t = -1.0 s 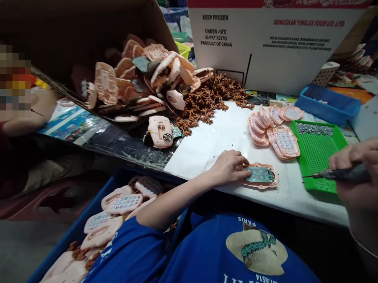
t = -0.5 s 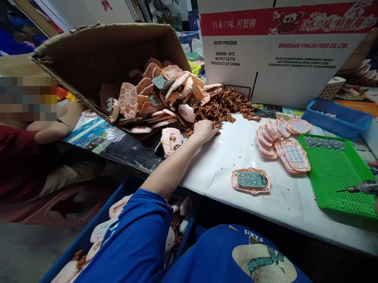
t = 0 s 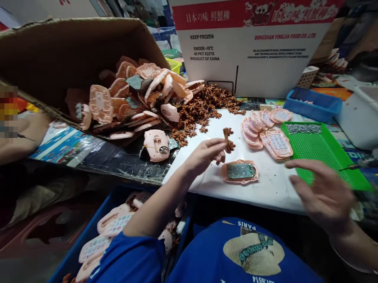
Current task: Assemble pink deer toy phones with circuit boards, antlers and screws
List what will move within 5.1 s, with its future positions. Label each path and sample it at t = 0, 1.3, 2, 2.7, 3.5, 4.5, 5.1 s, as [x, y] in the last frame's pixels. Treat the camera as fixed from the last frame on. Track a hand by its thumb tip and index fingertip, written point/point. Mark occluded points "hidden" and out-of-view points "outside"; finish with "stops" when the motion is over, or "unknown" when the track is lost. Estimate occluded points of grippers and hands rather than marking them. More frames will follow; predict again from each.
pink back shell with circuit board: [240, 171] [249, 172] [251, 172] [250, 173] [257, 156] [280, 109] [280, 100]
brown antler piece: [228, 140] [260, 167] [263, 169] [262, 175] [257, 138] hidden hidden
left hand: [228, 144]/[230, 146] [253, 179]/[255, 168] [252, 179]/[253, 170] [252, 179]/[254, 170] [260, 157]/[258, 142] [271, 163]/[277, 169] [264, 153]/[268, 158]
right hand: [292, 179]/[298, 166] [260, 173]/[261, 175] [262, 166]/[259, 160] [257, 165]/[255, 164] [254, 175]/[262, 147] [269, 108]/[286, 104] [272, 105]/[285, 97]

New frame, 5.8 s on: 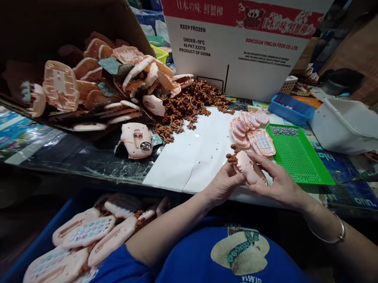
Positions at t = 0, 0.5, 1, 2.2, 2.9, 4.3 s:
pink back shell with circuit board: [250, 170] [255, 176] [254, 178] [252, 173] [247, 176] [250, 172]
brown antler piece: [233, 154] [240, 165] [238, 171] [239, 166] [236, 164] [244, 155]
pink keypad front shell: [256, 161] [248, 184] hidden [246, 181] hidden [242, 181]
left hand: [247, 175]/[249, 159] [258, 195]/[254, 159] [256, 201]/[252, 157] [243, 181]/[247, 164] [249, 177]/[242, 166] [250, 171]/[246, 153]
right hand: [248, 185]/[245, 152] [256, 195]/[257, 160] [255, 193]/[256, 163] [259, 177]/[255, 165] [251, 174]/[248, 170] [256, 176]/[253, 169]

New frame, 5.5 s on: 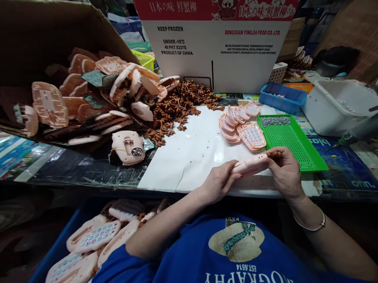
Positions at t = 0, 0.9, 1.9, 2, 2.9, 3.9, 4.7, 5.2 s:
brown antler piece: [274, 155] [274, 155] [278, 153] [277, 152] [280, 153] [263, 155] [272, 152] [272, 153]
left hand: [239, 175]/[241, 165] [237, 167]/[235, 157] [239, 173]/[244, 163] [241, 176]/[246, 165] [251, 190]/[248, 171] [253, 193]/[243, 166] [226, 177]/[229, 173] [226, 183]/[228, 176]
right hand: [261, 159]/[266, 154] [262, 153]/[268, 151] [272, 158]/[278, 152] [272, 157]/[277, 151] [276, 162]/[278, 153] [267, 155]/[261, 152] [273, 157]/[274, 149] [271, 159]/[273, 151]

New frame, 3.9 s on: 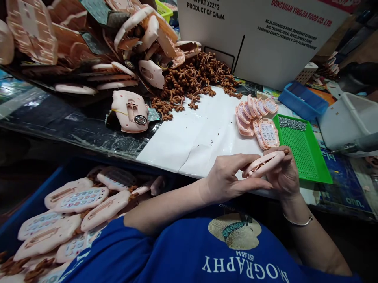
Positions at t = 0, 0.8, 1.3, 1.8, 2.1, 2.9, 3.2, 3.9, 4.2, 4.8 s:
pink back shell with circuit board: [264, 162] [269, 160] [268, 162] [258, 194] [249, 166] [235, 144] [238, 147] [233, 145] [230, 147] [225, 144]
brown antler piece: [286, 156] [301, 155] [301, 156] [288, 149] [280, 145] [215, 128] [219, 132] [214, 129] [212, 131] [208, 127]
pink keypad front shell: [267, 168] [270, 166] [269, 168] [258, 182] [251, 173] [233, 151] [236, 153] [230, 151] [227, 152] [223, 149]
left hand: [272, 192]/[265, 162] [242, 170]/[248, 166] [241, 175]/[246, 169] [229, 177]/[233, 164] [244, 187]/[256, 169] [241, 148]/[235, 137] [241, 157]/[227, 132] [238, 155]/[221, 130] [234, 155]/[220, 130] [226, 148]/[219, 134]
right hand: [287, 157]/[277, 152] [296, 161]/[295, 152] [295, 162]/[295, 154] unknown

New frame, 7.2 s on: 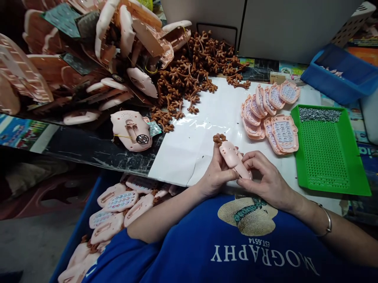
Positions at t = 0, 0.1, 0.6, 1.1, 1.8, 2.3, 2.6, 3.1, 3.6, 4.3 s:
pink back shell with circuit board: [234, 160] [234, 162] [235, 165] [236, 163] [241, 161] [242, 170] [244, 170] [245, 168] [251, 164] [249, 152]
brown antler piece: [220, 139] [220, 140] [218, 145] [221, 143] [231, 136] [227, 147] [227, 146] [232, 145] [230, 144] [233, 133]
pink keypad front shell: [232, 166] [231, 168] [230, 172] [230, 170] [234, 166] [234, 177] [235, 176] [235, 176] [237, 179] [197, 152]
left hand: [241, 175]/[230, 141] [242, 179]/[227, 137] [240, 185]/[221, 137] [240, 182]/[221, 135] [245, 180]/[237, 137] [244, 193]/[249, 161] [247, 193]/[249, 162] [254, 195]/[257, 163] [247, 191]/[254, 169] [187, 161]/[194, 127]
right hand: [239, 179]/[243, 175] [240, 181]/[244, 178] [244, 185]/[248, 183] [239, 184]/[241, 173] [241, 182]/[240, 145] [245, 196]/[237, 152] [247, 195]/[238, 152] [241, 193]/[236, 150] [250, 184]/[243, 153] [245, 161]/[246, 139]

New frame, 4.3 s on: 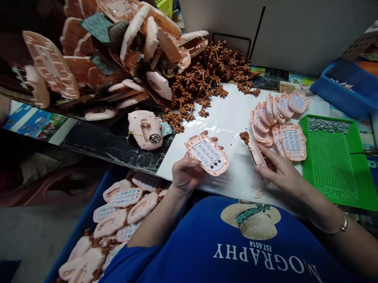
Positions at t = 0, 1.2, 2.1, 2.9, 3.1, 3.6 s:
pink back shell with circuit board: [258, 157] [256, 167] [256, 167] [251, 164] [245, 171] [243, 169]
brown antler piece: [245, 138] [237, 147] [237, 147] [232, 144] [228, 149] [228, 149]
pink keypad front shell: [207, 154] [237, 173] [227, 170] [227, 168] [235, 177] [236, 177]
left hand: [199, 162]/[206, 130] [228, 154]/[246, 154] [210, 150]/[235, 151] [206, 153]/[228, 146] [220, 153]/[241, 146] [225, 163]/[248, 152]
right hand: [253, 166]/[254, 144] [264, 193]/[261, 191] [253, 190]/[245, 179] [245, 177]/[252, 147] [239, 182]/[246, 153] [238, 181]/[246, 154]

